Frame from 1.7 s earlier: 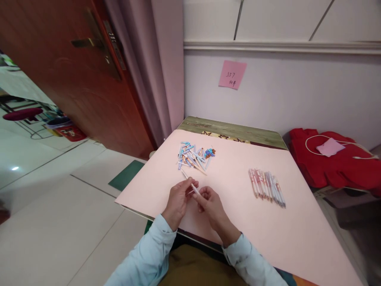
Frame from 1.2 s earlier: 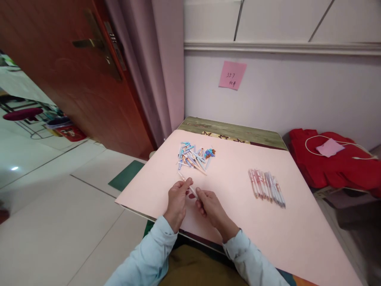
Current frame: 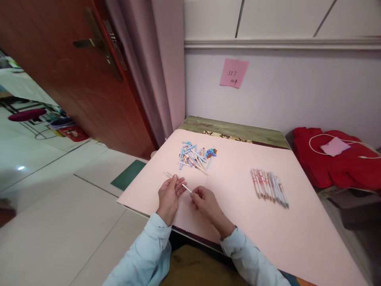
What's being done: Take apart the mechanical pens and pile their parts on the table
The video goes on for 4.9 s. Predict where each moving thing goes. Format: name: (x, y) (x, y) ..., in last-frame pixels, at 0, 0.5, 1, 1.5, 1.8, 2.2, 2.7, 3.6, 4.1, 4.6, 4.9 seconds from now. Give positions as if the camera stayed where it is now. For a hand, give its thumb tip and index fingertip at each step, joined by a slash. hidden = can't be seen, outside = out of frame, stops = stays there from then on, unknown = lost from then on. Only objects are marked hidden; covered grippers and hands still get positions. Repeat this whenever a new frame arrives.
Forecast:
pink and white pen barrel: (174, 180) (175, 178) (160, 184) (160, 188) stops
pen refill with tip: (188, 189) (191, 185) (173, 186) hidden hidden hidden hidden hidden hidden hidden hidden
pink and white pen barrel: hidden hidden hidden hidden hidden hidden (244, 180) (200, 178) (197, 182) stops
left hand: (177, 175)/(176, 179) (178, 173)/(180, 176) (162, 185)/(159, 188) (162, 192)/(160, 189) (163, 188)/(159, 187) (178, 183)/(173, 181) (225, 194)/(225, 194) (205, 179)/(204, 183) (203, 179)/(202, 183) stops
right hand: (192, 194)/(192, 198) (195, 188)/(192, 194) (176, 183)/(174, 190) (213, 192)/(211, 196) (265, 188)/(266, 190) (258, 189)/(262, 192) (248, 193)/(249, 197) (203, 192)/(203, 199) (203, 188)/(198, 197) (201, 194)/(203, 197) (205, 187)/(198, 199)

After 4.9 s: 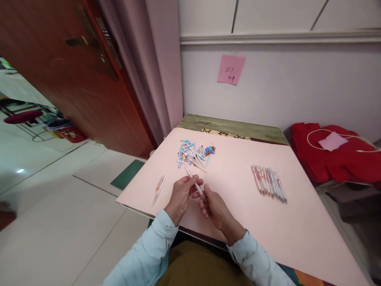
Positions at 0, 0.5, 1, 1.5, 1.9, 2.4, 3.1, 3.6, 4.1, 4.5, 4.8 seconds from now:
pink and white pen barrel: (193, 180) (178, 172) (149, 183) (151, 186) stops
pen refill with tip: hidden (191, 187) (178, 185) (163, 188) (163, 188) (163, 188) (163, 188) (163, 188) (163, 188) hidden hidden
pink and white pen barrel: hidden hidden hidden hidden hidden (235, 177) (198, 180) (194, 177) (188, 176) (184, 173) (161, 168)
left hand: (199, 176)/(197, 180) (187, 172)/(185, 173) (157, 180)/(151, 187) (151, 183)/(151, 186) (160, 174)/(156, 175) (209, 179)/(215, 181) (202, 178)/(202, 180) (197, 174)/(196, 176) (191, 171)/(189, 174) (188, 170)/(186, 174) (169, 166)/(165, 170)
right hand: (203, 184)/(197, 196) (195, 191)/(194, 197) (180, 187)/(181, 194) (199, 183)/(198, 190) (262, 178)/(268, 182) (238, 180)/(236, 187) (202, 187)/(196, 196) (200, 186)/(199, 192) (191, 189)/(198, 188) (191, 186)/(191, 192) (193, 193)/(194, 199)

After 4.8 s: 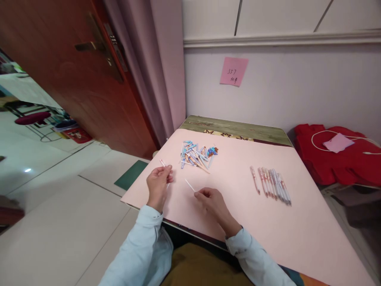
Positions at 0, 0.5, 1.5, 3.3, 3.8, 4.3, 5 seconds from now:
pink and white pen barrel: (165, 168) (167, 185) hidden hidden hidden hidden hidden
pen refill with tip: (192, 188) (179, 183) (179, 183) hidden hidden hidden hidden
pink and white pen barrel: (255, 180) (255, 180) (228, 175) (191, 179) (187, 180) (182, 178) (164, 183)
pen refill with tip: hidden hidden hidden hidden hidden (190, 188) (178, 185)
left hand: (173, 166)/(169, 170) (172, 189)/(168, 191) (185, 190)/(181, 194) (195, 178)/(193, 180) (193, 178)/(190, 180) (190, 177)/(187, 180) (169, 182)/(164, 189)
right hand: (196, 192)/(198, 199) (189, 188)/(188, 197) (231, 184)/(232, 188) (199, 183)/(193, 193) (194, 188)/(194, 193) (194, 187)/(191, 197) (188, 190)/(186, 195)

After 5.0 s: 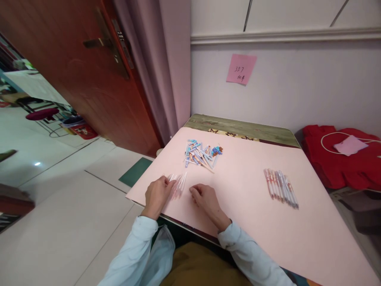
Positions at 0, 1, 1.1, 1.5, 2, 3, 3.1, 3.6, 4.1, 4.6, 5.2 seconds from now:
pink and white pen barrel: hidden (273, 176) (270, 176) (206, 176) (197, 179) (192, 179) (190, 179) (183, 172) (170, 176) hidden hidden
pen refill with tip: hidden hidden hidden hidden hidden hidden hidden (195, 184) (188, 181) (185, 181) hidden
pink and white pen barrel: hidden hidden hidden (262, 181) (262, 181) (262, 181) (262, 181) (262, 181) (262, 181) (262, 181) (248, 170)
left hand: (174, 180)/(169, 186) (193, 175)/(189, 181) (197, 177)/(193, 182) (207, 176)/(212, 176) (203, 177)/(202, 180) (196, 176)/(195, 177) (195, 175)/(193, 177) (189, 169)/(186, 170) (173, 177)/(169, 179) (168, 177)/(163, 173) (201, 177)/(205, 180)
right hand: (193, 188)/(191, 194) (278, 185)/(277, 187) (277, 184)/(275, 186) (210, 185)/(207, 190) (199, 189)/(201, 195) (195, 190)/(198, 194) (192, 191)/(199, 192) (192, 188)/(198, 190) (190, 184)/(191, 190) (232, 177)/(232, 181) (248, 175)/(246, 181)

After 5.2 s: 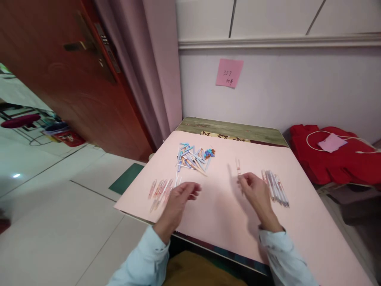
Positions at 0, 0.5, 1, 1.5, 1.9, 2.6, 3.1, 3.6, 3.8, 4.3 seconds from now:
pink and white pen barrel: (239, 172) (197, 191) (191, 183) (189, 184) (188, 182) (167, 173) (158, 184) (163, 182) (162, 176) (154, 182)
pen refill with tip: hidden hidden hidden hidden hidden (181, 188) (171, 189) (175, 189) stops
left hand: (192, 183)/(196, 185) (195, 184)/(201, 183) (195, 186)/(196, 187) (194, 183)/(193, 184) (193, 181)/(192, 182) (173, 174)/(172, 175) (161, 177)/(159, 180) (166, 173)/(164, 177) (164, 169)/(164, 173) (154, 183)/(153, 189)
right hand: (239, 178)/(238, 183) (200, 193)/(196, 200) (193, 198)/(191, 204) (194, 191)/(192, 197) (195, 187)/(191, 195) (185, 194)/(190, 200) (173, 188)/(175, 192) (182, 191)/(183, 195) (182, 192)/(183, 197) (208, 188)/(208, 193)

